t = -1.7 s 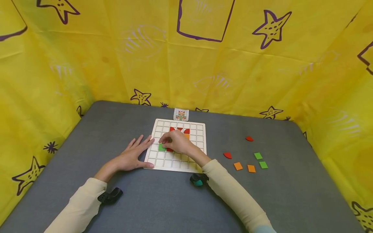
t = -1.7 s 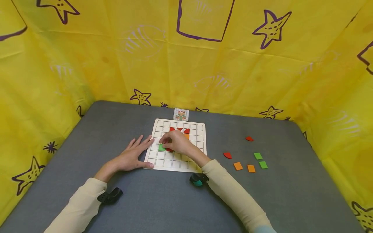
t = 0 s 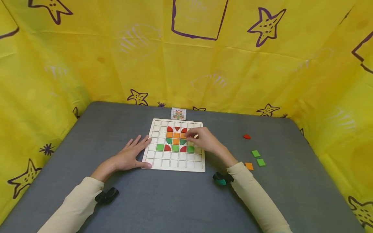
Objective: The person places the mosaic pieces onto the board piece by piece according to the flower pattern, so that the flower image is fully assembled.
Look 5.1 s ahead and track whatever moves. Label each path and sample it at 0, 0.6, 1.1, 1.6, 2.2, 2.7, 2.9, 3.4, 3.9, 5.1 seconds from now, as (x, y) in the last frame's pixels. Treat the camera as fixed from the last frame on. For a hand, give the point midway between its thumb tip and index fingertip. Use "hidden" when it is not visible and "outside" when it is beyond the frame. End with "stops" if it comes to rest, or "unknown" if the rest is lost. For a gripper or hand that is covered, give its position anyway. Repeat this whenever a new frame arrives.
green square tile: (255, 153) (255, 153) (255, 153) (255, 153) (257, 153) (246, 149) (242, 148) (228, 146) (215, 148) (182, 150)
right hand: (183, 139) (209, 140) (231, 139) (249, 147) (255, 151) (245, 146) (241, 145) (227, 144) (213, 146) (179, 149)

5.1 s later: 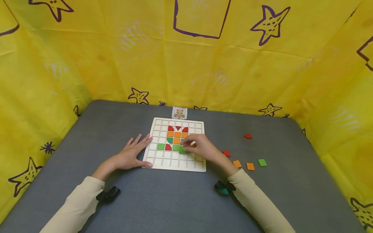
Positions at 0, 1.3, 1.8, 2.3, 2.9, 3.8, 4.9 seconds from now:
green square tile: (182, 150) (176, 155) stops
orange square tile: (237, 164) (237, 164) (237, 164) (237, 164) (237, 164) (236, 163) (213, 153)
right hand: (180, 149) (172, 154) (178, 155) (197, 156) (227, 160) (234, 162) (210, 153)

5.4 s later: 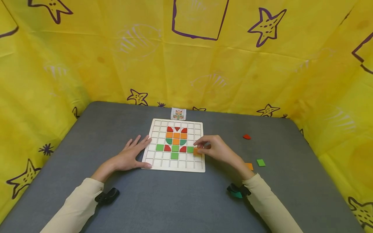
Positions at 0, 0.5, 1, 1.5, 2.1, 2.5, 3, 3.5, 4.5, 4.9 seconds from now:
orange square tile: (197, 151) (186, 155) (182, 156) stops
orange square tile: (249, 166) (249, 166) (249, 166) (249, 166) (249, 166) (249, 166) (249, 166) (249, 166) (235, 157) (224, 155)
right hand: (194, 150) (182, 154) (178, 155) (178, 156) (189, 155) (206, 154) (230, 159) (247, 165) (233, 154) (222, 153)

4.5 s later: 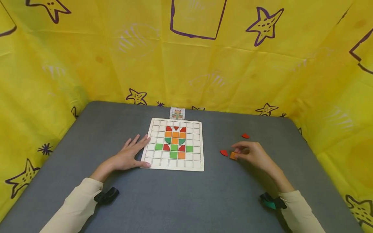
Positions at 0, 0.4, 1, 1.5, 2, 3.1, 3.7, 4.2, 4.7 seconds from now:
orange square tile: (234, 156) (223, 154) (207, 151) (190, 149) (176, 148) (165, 154) stops
right hand: (232, 153) (220, 152) (205, 151) (188, 147) (174, 148) (161, 154) (161, 155) (166, 154) (184, 148)

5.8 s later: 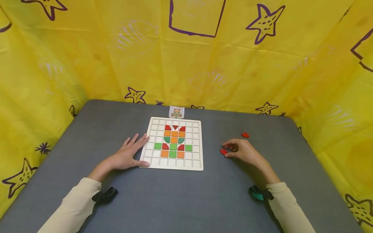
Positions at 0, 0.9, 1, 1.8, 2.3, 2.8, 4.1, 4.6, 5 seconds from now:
red quarter-circle tile: (224, 151) (222, 148) (221, 148) (204, 150) (194, 151) (187, 155) stops
right hand: (222, 152) (220, 148) (219, 148) (201, 150) (191, 151) (183, 154) (190, 149) (210, 144) (227, 138)

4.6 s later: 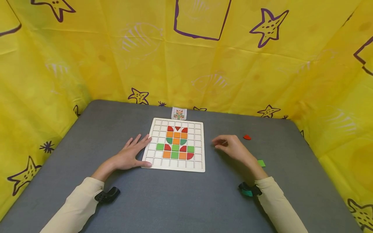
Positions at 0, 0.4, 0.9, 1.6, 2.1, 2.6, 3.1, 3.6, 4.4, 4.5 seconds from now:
red quarter-circle tile: (247, 137) (247, 137) (247, 137) (245, 139) (233, 140) (219, 140) (206, 140) (191, 143) (163, 149) (161, 151)
right hand: (212, 146) (229, 140) (242, 137) (242, 138) (230, 137) (215, 138) (202, 139) (187, 141) (157, 149) (155, 149)

